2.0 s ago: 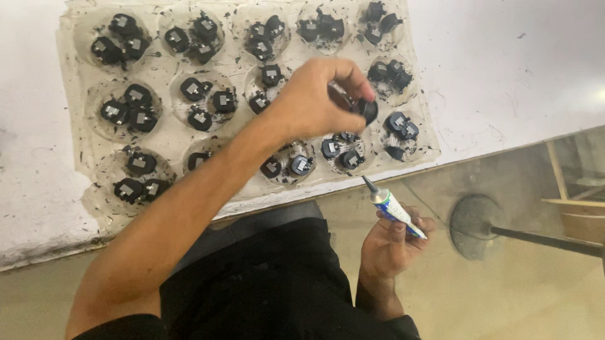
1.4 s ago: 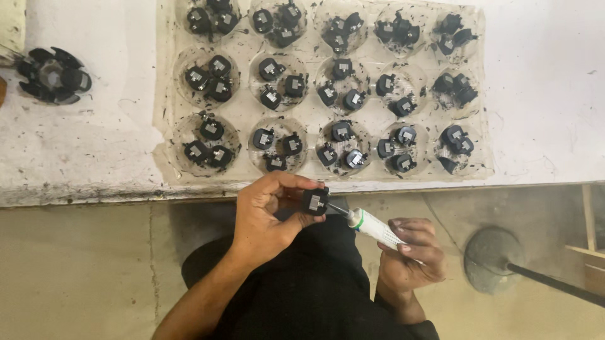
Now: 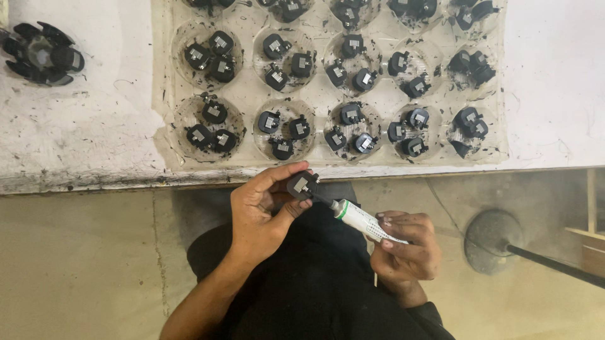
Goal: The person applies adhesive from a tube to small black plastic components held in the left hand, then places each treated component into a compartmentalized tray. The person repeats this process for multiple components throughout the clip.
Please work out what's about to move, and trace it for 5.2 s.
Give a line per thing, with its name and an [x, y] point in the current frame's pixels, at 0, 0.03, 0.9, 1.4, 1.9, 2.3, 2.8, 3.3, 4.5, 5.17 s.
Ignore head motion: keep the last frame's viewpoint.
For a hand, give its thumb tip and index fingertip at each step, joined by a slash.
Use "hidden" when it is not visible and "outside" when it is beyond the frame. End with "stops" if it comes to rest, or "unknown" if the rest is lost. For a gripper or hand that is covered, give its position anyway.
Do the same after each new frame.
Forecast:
white adhesive tube: [359, 219] [360, 219] [366, 216] [372, 217] [456, 222] [455, 215] [447, 208] [438, 214] [352, 221] [353, 219]
small black plastic component: [302, 185] [304, 185] [320, 193] [322, 192] [415, 71] [424, 61] stops
small black plastic component: [341, 8] [341, 8] [341, 8] [341, 8] [341, 8] [341, 8] hidden hidden [291, 189] [289, 184]
left hand: [309, 201]/[305, 167] [311, 201]/[307, 167] [313, 207]/[321, 181] [309, 196]/[325, 184] [413, 86]/[406, 62] [426, 77]/[404, 58] unknown
right hand: [378, 226]/[392, 240] [378, 225]/[393, 239] [378, 224]/[392, 239] [389, 223]/[400, 238] [463, 235]/[481, 254] [458, 231]/[479, 243] [450, 221]/[469, 233] [443, 227]/[461, 230] [365, 224]/[383, 242] [372, 222]/[382, 240]

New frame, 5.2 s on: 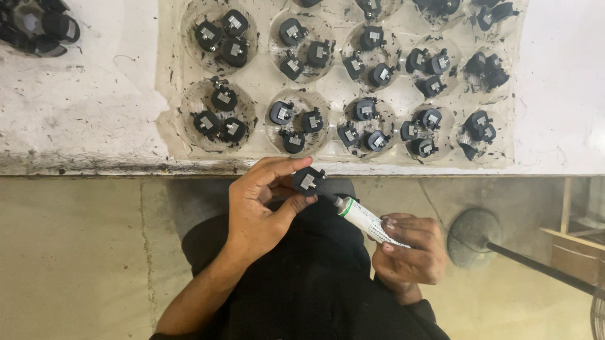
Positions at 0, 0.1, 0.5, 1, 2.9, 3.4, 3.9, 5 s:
white adhesive tube: [363, 218] [363, 218] [376, 217] [371, 218] [437, 203] [438, 203] [438, 205] [357, 227]
small black plastic component: [306, 181] [306, 179] [316, 188] [321, 194] hidden hidden hidden outside
small black plastic component: [370, 7] [370, 7] [370, 7] [370, 7] [370, 7] [370, 7] hidden [298, 192]
left hand: [311, 197]/[309, 161] [312, 196]/[308, 161] [323, 204]/[319, 169] [317, 207]/[322, 179] unknown
right hand: [382, 223]/[392, 241] [383, 223]/[392, 241] [381, 219]/[402, 241] [379, 223]/[397, 241] [440, 214]/[460, 230] [441, 214]/[460, 229] [441, 218]/[459, 232] [365, 234]/[392, 249]

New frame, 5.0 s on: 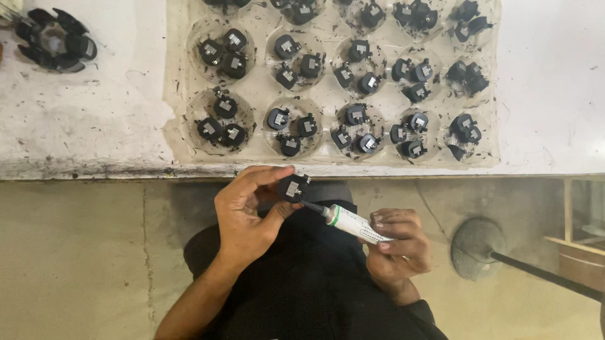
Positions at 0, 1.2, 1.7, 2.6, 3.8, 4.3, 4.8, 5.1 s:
white adhesive tube: [352, 224] [353, 220] [364, 218] [356, 217] [408, 204] [411, 201] [414, 197] [406, 184]
small black plastic component: [293, 187] [296, 186] [306, 194] [306, 199] [343, 14] [347, 15] [350, 16] [353, 16]
small black plastic component: [372, 14] [372, 14] [372, 14] [372, 14] [372, 14] [386, 7] outside [339, 113]
left hand: [296, 201]/[291, 172] [301, 202]/[295, 169] [305, 207]/[305, 178] [297, 203]/[311, 185] [353, 23]/[336, 7] unknown
right hand: [360, 230]/[385, 243] [369, 225]/[381, 241] [369, 219]/[393, 237] [366, 220]/[386, 236] [418, 218]/[435, 226] [418, 211]/[437, 221] [420, 208]/[437, 216] [408, 200]/[425, 197]

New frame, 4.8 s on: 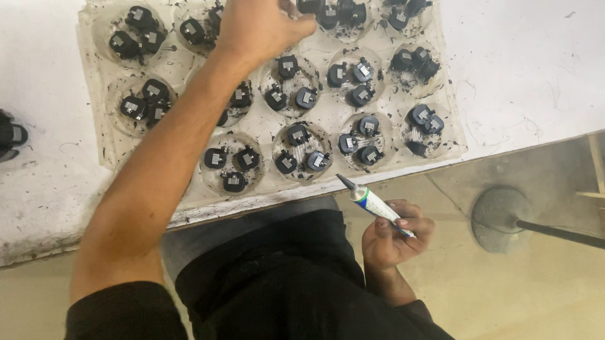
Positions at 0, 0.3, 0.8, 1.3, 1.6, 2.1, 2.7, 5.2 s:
white adhesive tube: [376, 206] [365, 194] [312, 234] [305, 239] [306, 240] [308, 240] [315, 238] [409, 208]
small black plastic component: [308, 5] [246, 153] [227, 227] [221, 230] [226, 228] [226, 224] [251, 232] hidden
left hand: [299, 32]/[296, 12] [264, 162]/[256, 130] [247, 229]/[231, 207] [242, 232]/[222, 206] [248, 234]/[231, 204] [249, 231]/[231, 202] [260, 243]/[258, 212] [330, 52]/[339, 37]
right hand: [383, 218]/[404, 221] [367, 212]/[387, 204] [317, 239]/[345, 250] [315, 241]/[334, 256] [318, 241]/[335, 258] [322, 242]/[337, 258] [325, 239]/[349, 258] [408, 218]/[431, 231]

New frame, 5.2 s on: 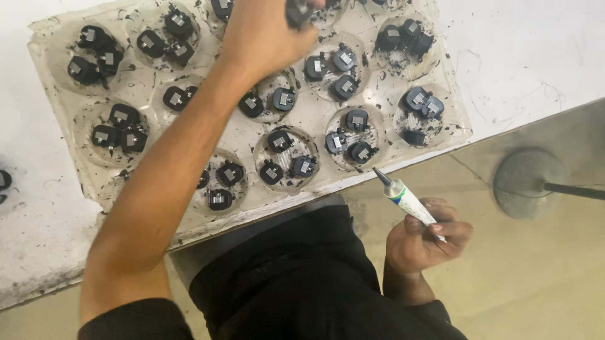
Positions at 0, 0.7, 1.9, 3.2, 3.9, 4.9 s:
white adhesive tube: [410, 204] [337, 237] [322, 245] [332, 236] [385, 212] [385, 200]
small black plastic component: [299, 11] [225, 237] [214, 244] [238, 243] outside [316, 12]
left hand: [303, 41]/[310, 22] [265, 229]/[250, 202] [262, 237]/[244, 206] [265, 238]/[267, 207] [297, 3]/outside outside
right hand: [410, 215]/[437, 227] [342, 237]/[373, 255] [334, 240]/[357, 268] [343, 239]/[373, 260] [387, 221]/[419, 237] [388, 207]/[414, 223]

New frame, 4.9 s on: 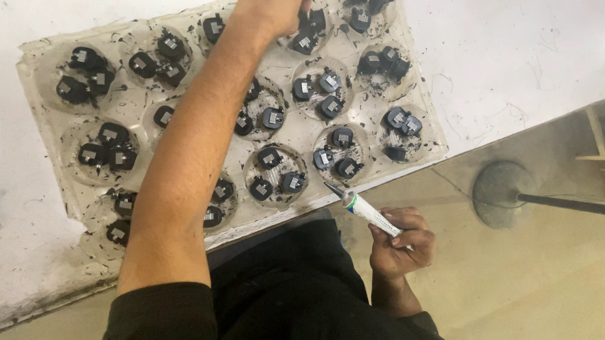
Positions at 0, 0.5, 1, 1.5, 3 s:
white adhesive tube: [371, 214] [385, 210] [339, 237] [308, 256] [310, 255]
small black plastic component: [302, 17] [280, 93] [244, 215] [248, 233] [264, 241]
right hand: [373, 221]/[399, 236] [386, 220]/[408, 237] [343, 236]/[373, 255] [318, 252]/[342, 276] [322, 251]/[344, 274]

